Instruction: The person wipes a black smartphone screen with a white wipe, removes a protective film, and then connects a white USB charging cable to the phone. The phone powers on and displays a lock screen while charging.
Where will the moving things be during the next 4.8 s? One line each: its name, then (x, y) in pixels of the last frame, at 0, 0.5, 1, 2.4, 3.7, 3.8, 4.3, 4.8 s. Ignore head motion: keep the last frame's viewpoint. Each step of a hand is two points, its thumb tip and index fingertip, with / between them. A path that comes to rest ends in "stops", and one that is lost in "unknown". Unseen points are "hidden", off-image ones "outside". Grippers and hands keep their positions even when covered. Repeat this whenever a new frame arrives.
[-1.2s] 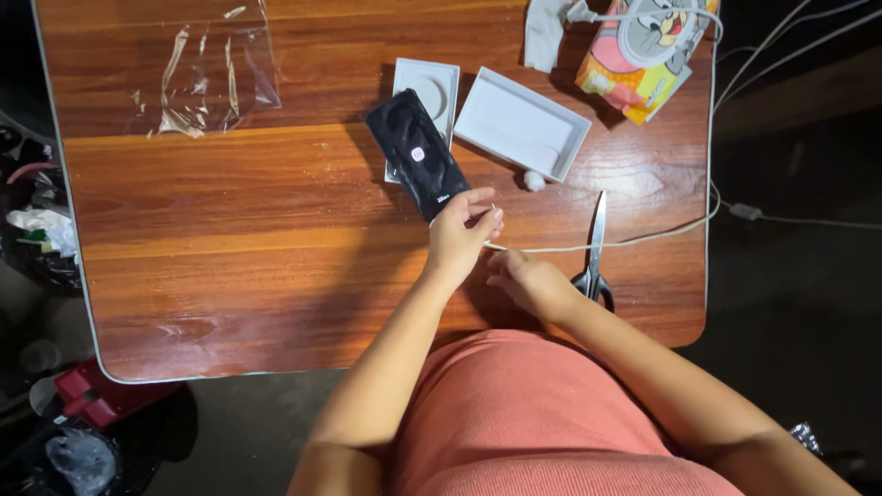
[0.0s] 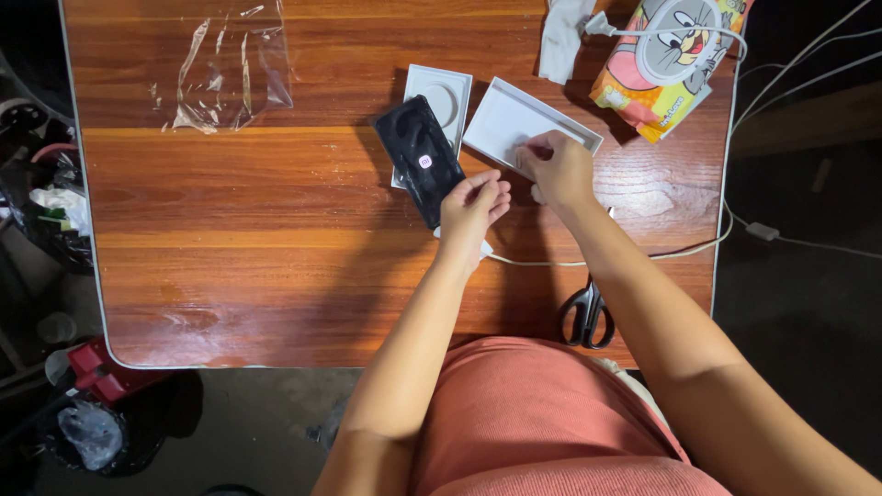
black smartphone: (423, 160) (423, 160) (423, 160) (417, 172) (441, 269) (445, 265) (446, 274) (444, 275)
folded white wipe: (481, 251) (481, 251) (481, 251) (468, 252) (459, 293) (459, 292) (456, 243) (451, 221)
left hand: (493, 183)/(497, 175) (440, 183)/(443, 170) (406, 183)/(412, 167) (373, 149)/(377, 147) (419, 238)/(413, 237) (419, 236)/(412, 236) (422, 237)/(423, 224) (422, 238)/(423, 216)
right hand: (520, 153)/(529, 150) (514, 161)/(525, 161) (510, 160)/(523, 160) (471, 241)/(472, 231) (468, 315)/(447, 304) (467, 321)/(443, 305) (465, 269)/(443, 256) (460, 246)/(434, 230)

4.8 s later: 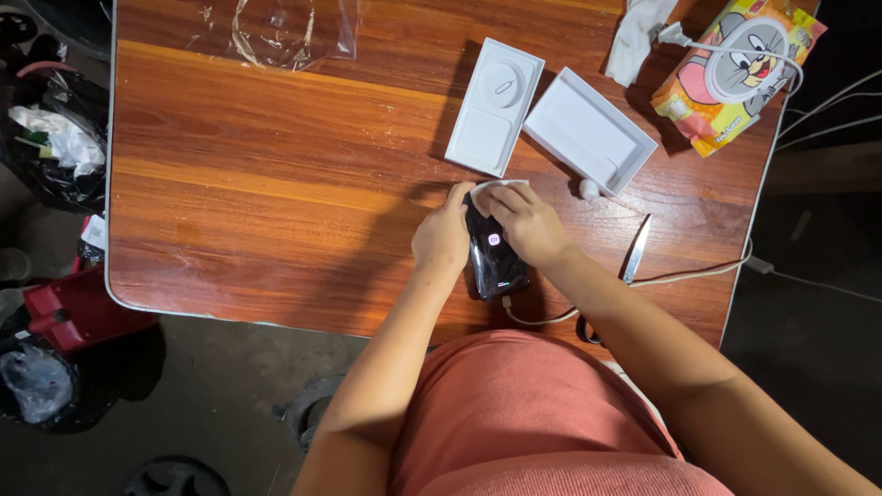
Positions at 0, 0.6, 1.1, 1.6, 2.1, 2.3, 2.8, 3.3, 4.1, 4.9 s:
folded white wipe: (496, 194) (530, 184) (537, 193) (536, 208) (534, 223) (534, 223) (531, 198) (544, 182) stops
white box tray with molded insert: (495, 107) (495, 107) (495, 107) (493, 105) (474, 121) stops
left hand: (467, 206)/(470, 185) (464, 205)/(469, 186) (466, 189)/(464, 189) (464, 188)/(458, 188) (457, 187)/(438, 175) (440, 184)/(433, 174) (428, 198)/(419, 199) (435, 226)/(426, 228) (451, 244)/(436, 207) (458, 244)/(441, 202)
right hand: (503, 219)/(482, 198) (529, 180)/(530, 164) (547, 182)/(560, 170) (509, 181)/(506, 166) (510, 183)/(507, 178) (512, 185)/(507, 180) (533, 185)/(533, 172) (533, 234)/(534, 209) stops

